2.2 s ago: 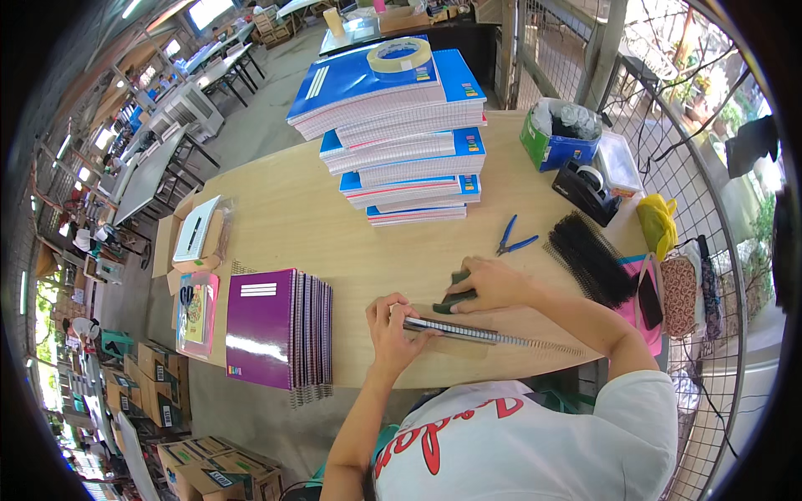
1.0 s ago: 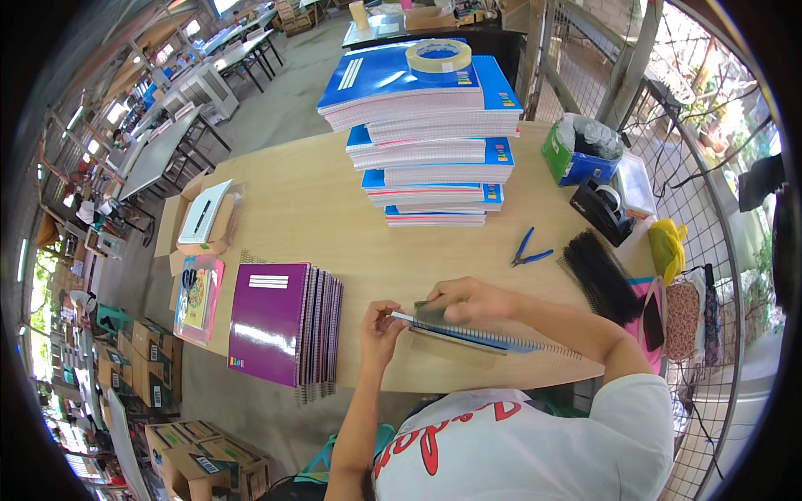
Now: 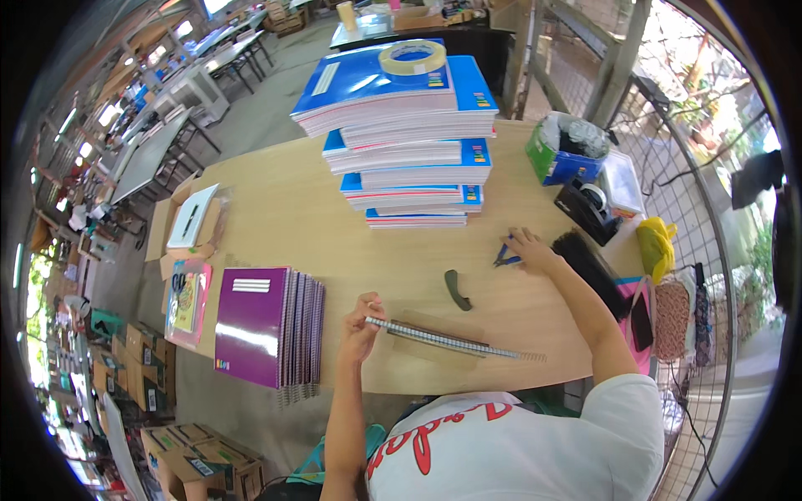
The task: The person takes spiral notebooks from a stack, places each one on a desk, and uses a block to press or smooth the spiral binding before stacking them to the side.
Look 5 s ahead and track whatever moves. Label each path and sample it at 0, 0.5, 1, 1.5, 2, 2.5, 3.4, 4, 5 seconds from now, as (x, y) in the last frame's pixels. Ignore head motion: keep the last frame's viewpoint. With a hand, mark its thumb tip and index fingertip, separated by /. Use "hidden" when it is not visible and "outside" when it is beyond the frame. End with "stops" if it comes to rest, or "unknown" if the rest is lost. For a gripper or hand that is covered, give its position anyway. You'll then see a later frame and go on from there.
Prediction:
light blue spiral notebook: (429, 337) (445, 339) (454, 337) (449, 336) (449, 336) (450, 334) (455, 337) (452, 335) (252, 318)
blue-handled pliers: (508, 253) (487, 241) (378, 308) (376, 300) (371, 301) (378, 301) (366, 302) (462, 255) (530, 316)
black spiral coil: (454, 343) (458, 337) (464, 329) (460, 325) (460, 323) (462, 327) (464, 327) (473, 319) (289, 327)
left hand: (380, 326)/(381, 316) (385, 324)/(384, 319) (378, 321)/(381, 309) (383, 318)/(385, 307) (388, 320)/(388, 305) (391, 321)/(392, 307) (393, 316)/(392, 307) (427, 324)/(437, 306) (219, 311)/(208, 300)
right hand: (513, 266)/(501, 240) (487, 253)/(485, 229) (390, 330)/(386, 294) (393, 306)/(391, 278) (395, 290)/(378, 287) (404, 286)/(386, 282) (389, 303)/(384, 297) (476, 262)/(471, 229) (538, 294)/(547, 273)

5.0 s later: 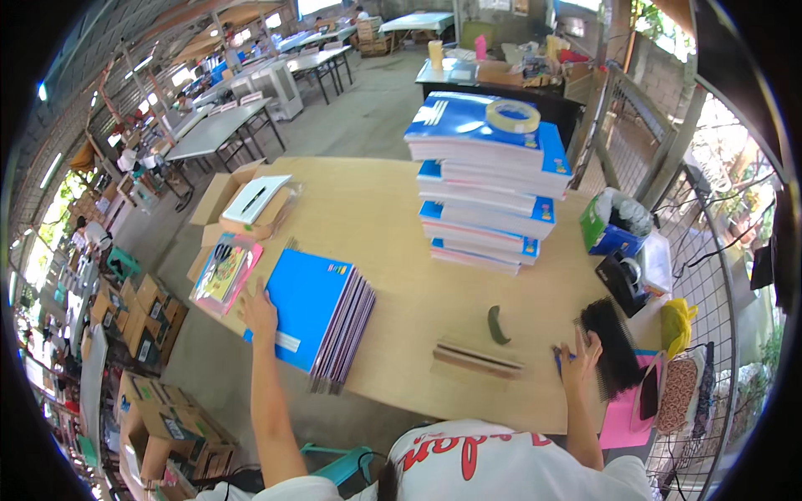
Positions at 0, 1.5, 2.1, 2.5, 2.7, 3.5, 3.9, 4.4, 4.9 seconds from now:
dark blue notebook: (470, 120) (463, 115) (412, 322) (471, 356) (480, 356) (483, 356) (483, 362) (481, 362) (484, 356)
blue-handled pliers: (559, 361) (577, 363) stops
black spiral coil: hidden hidden hidden hidden hidden (585, 348) (568, 366) (590, 359) (583, 374)
left hand: (267, 288)/(260, 274) (339, 140)/(319, 116) (384, 326)/(379, 306) (429, 365)/(429, 335) (461, 367)/(459, 342) (537, 365)/(537, 358) (526, 379)/(531, 374) (524, 385)/(530, 381) (532, 369)/(536, 363)
right hand: (567, 346)/(579, 329) (512, 165)/(534, 128) (452, 334)/(455, 323) (498, 373)/(502, 355) (500, 378)/(505, 359) (577, 352)/(572, 340) (557, 373)/(553, 363) (550, 388)/(549, 382) (549, 378)/(554, 365)

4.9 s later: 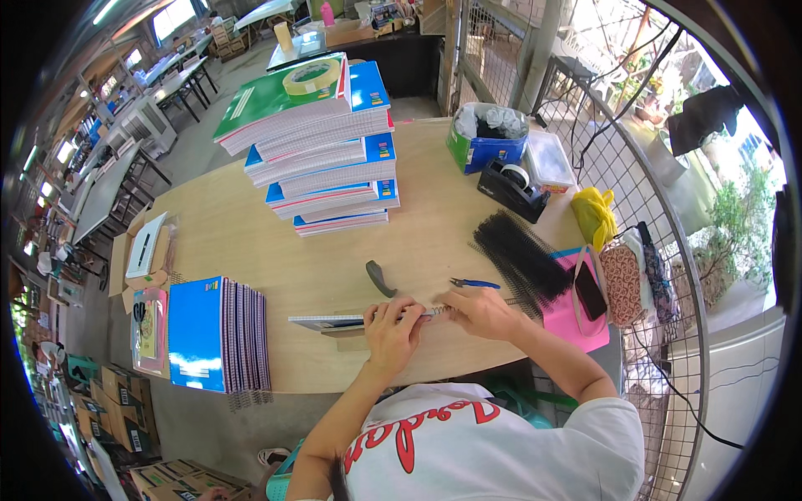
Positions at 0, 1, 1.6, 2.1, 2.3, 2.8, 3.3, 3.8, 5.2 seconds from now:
dark blue notebook: (356, 322) (359, 322) (352, 322) (356, 322) (358, 321) (358, 325) (359, 326) (358, 323) (386, 319)
dark green rubber pad: (378, 279) (374, 286) (439, 280) (437, 293) (439, 295) (446, 297) (429, 313) (512, 252) (473, 237)
black spiral coil: (482, 304) (460, 310) (457, 303) (459, 305) (461, 307) (464, 308) (465, 321) (464, 310) (484, 312)
left hand: (422, 316)/(421, 310) (441, 324)/(435, 317) (418, 327)/(410, 313) (418, 327)/(407, 312) (419, 326)/(408, 313) (417, 332)/(408, 323) (419, 334)/(403, 313) (423, 329)/(413, 309) (422, 321)/(414, 313)
right hand: (444, 320)/(443, 306) (388, 305)/(355, 267) (456, 281)/(426, 283) (442, 300)/(438, 294) (447, 303)/(441, 294) (455, 308)/(443, 306) (444, 313)/(440, 298) (439, 279)/(433, 283) (470, 254)/(472, 240)

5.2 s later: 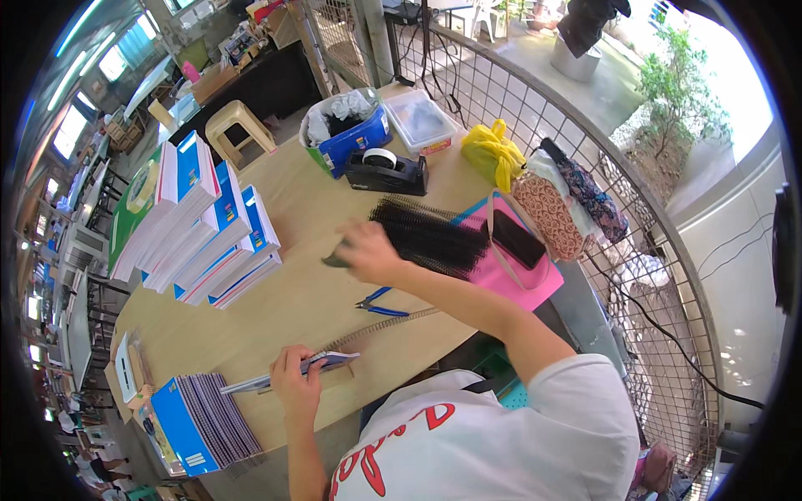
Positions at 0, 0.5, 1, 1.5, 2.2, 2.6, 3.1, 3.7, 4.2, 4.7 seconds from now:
dark green rubber pad: (340, 254) (344, 279) (321, 328) (316, 347) (311, 333) (305, 336) (293, 351) (276, 353) (269, 375) (257, 371)
black spiral coil: (380, 326) (371, 325) (365, 334) (365, 340) (365, 341) (358, 344) (342, 361) (325, 365) (331, 380) (308, 374)
left hand: (321, 361)/(309, 358) (311, 376)/(295, 370) (318, 371)/(304, 370) (320, 371)/(306, 370) (308, 376)/(289, 376) (307, 378)/(282, 377) (290, 381)/(265, 381) (271, 385)/(250, 388) (272, 387)/(246, 386) (275, 387)/(240, 381)
right hand: (353, 268)/(345, 254) (345, 280)/(346, 251) (323, 327)/(329, 322) (332, 344)/(323, 341) (327, 349)/(318, 338) (323, 348)/(314, 332) (302, 348)/(299, 343) (289, 367)/(283, 356) (282, 377)/(278, 364) (269, 383)/(269, 371)

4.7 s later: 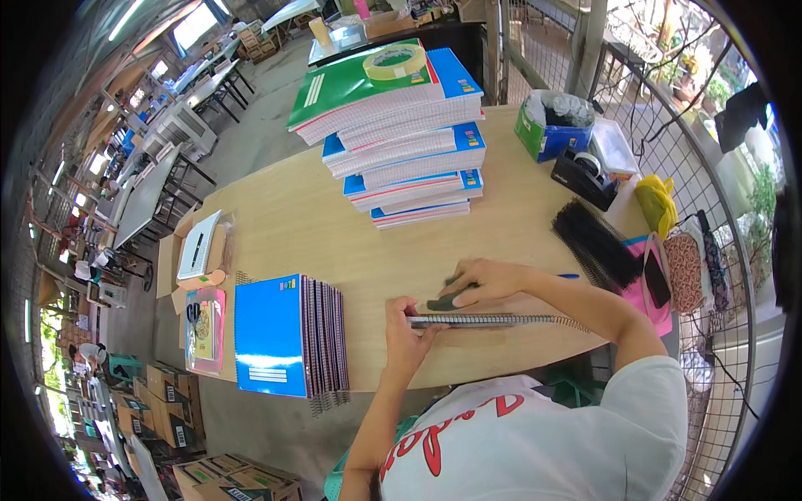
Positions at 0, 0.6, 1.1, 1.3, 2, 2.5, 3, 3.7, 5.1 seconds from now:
dark blue notebook: (466, 322) (475, 324) (458, 315) (454, 320) (475, 317) (480, 318) (452, 324) (269, 333) (272, 331)
green notebook: (357, 83) (357, 83) (357, 83) (357, 83) (357, 83) (357, 83) (357, 83) (357, 83) (333, 61)
dark green rubber pad: (449, 297) (438, 296) (433, 292) (450, 287) stops
blue-handled pliers: (566, 277) (566, 277) (566, 277) (566, 277) (453, 273) (406, 306) (434, 302) (295, 261) (518, 259)
black spiral coil: (501, 319) (495, 326) (489, 313) (485, 319) (486, 308) (489, 308) (476, 319) (305, 343) hidden
left hand: (446, 322)/(413, 301) (411, 316)/(401, 306) (416, 319)/(397, 300) (422, 322)/(409, 306) (418, 310)/(411, 300) (417, 307)/(411, 297) (418, 307)/(387, 292) (234, 339)/(230, 330) (282, 63)/(272, 52)
right hand: (457, 314)/(447, 303) (443, 301)/(439, 298) (444, 304)/(433, 291) (502, 284)/(502, 249) (472, 279)/(458, 255) (425, 302)/(415, 292) (446, 319)/(434, 281) (297, 284)/(301, 259) (394, 75)/(384, 58)

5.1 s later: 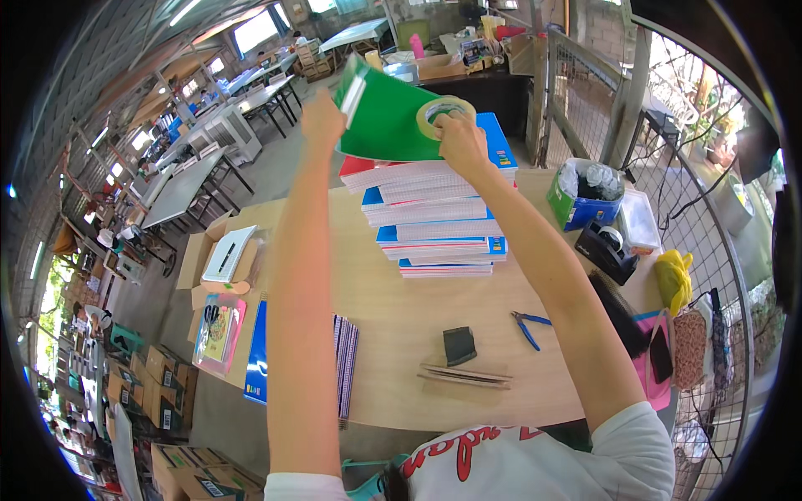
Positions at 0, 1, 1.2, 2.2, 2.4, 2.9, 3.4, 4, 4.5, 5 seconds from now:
green notebook: (388, 119) (397, 353) (429, 363) (457, 371) (462, 371) (463, 372) (463, 379) (464, 371) stops
black spiral coil: hidden hidden hidden hidden (602, 327) (580, 347) (577, 357) (580, 372) (568, 371) (577, 375)
left hand: (342, 111)/(333, 98) (378, 354)/(371, 342) (407, 367)/(402, 354) (511, 368)/(518, 359) (519, 369)/(522, 362) (516, 371)/(519, 365) (506, 393)/(517, 385) (515, 380)/(521, 373) stops
right hand: (442, 139)/(435, 122) (446, 366)/(449, 358) (481, 376)/(485, 368) (590, 318)/(596, 312) (597, 314)/(599, 303) (562, 357)/(552, 349) (544, 383)/(537, 379) (539, 385)/(541, 376) (541, 376)/(540, 367) (531, 376)/(533, 369)

